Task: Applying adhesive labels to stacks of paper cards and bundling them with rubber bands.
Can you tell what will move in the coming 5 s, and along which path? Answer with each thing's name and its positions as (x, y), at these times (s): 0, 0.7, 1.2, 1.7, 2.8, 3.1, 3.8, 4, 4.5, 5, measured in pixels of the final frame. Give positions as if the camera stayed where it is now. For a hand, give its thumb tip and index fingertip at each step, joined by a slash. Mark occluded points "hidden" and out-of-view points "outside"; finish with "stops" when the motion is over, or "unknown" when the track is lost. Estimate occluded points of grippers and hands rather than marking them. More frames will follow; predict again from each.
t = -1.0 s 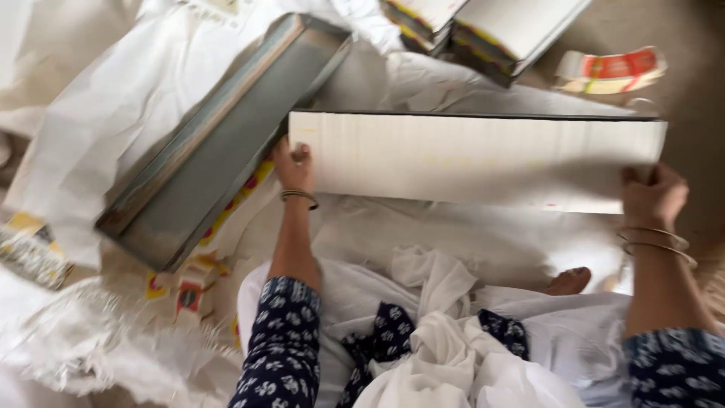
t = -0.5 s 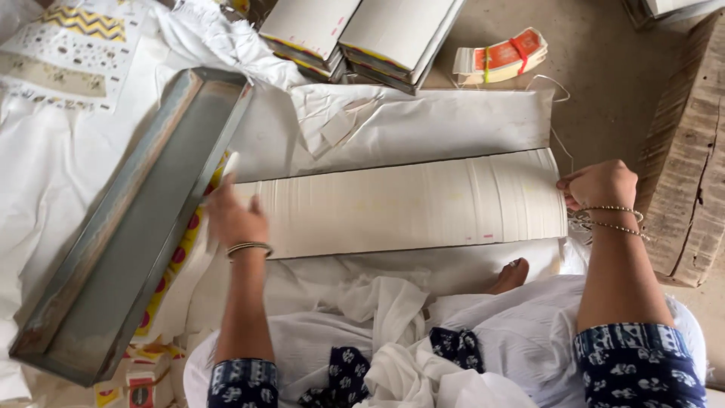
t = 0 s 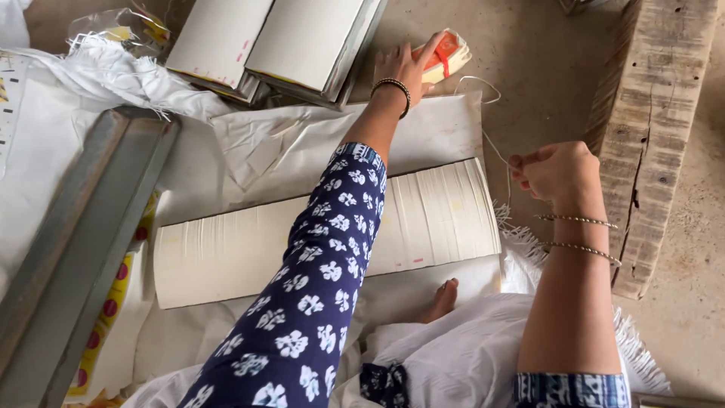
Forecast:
rubber-banded bundle of orange labels: (436, 61) (180, 294) (310, 367) outside outside outside outside outside outside outside
left hand: (433, 84)/(443, 22) (146, 308)/(160, 288) (254, 389)/(267, 350) outside/(226, 396) outside outside outside outside outside outside

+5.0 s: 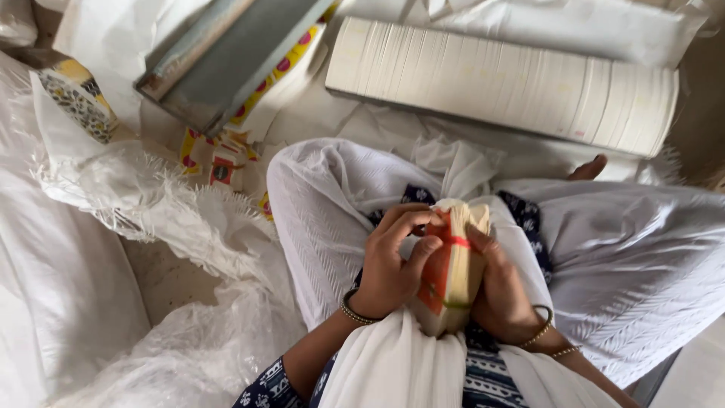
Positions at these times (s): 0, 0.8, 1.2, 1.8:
rubber-banded bundle of orange labels: (451, 267) (471, 235) (477, 154) (396, 165)
left hand: (437, 232)/(437, 211) (400, 224)/(403, 196) (472, 192)/(453, 135) (395, 161)/(373, 129)
right hand: (486, 224)/(446, 217) (496, 217)/(460, 208) (505, 158)/(481, 144) (416, 177)/(410, 143)

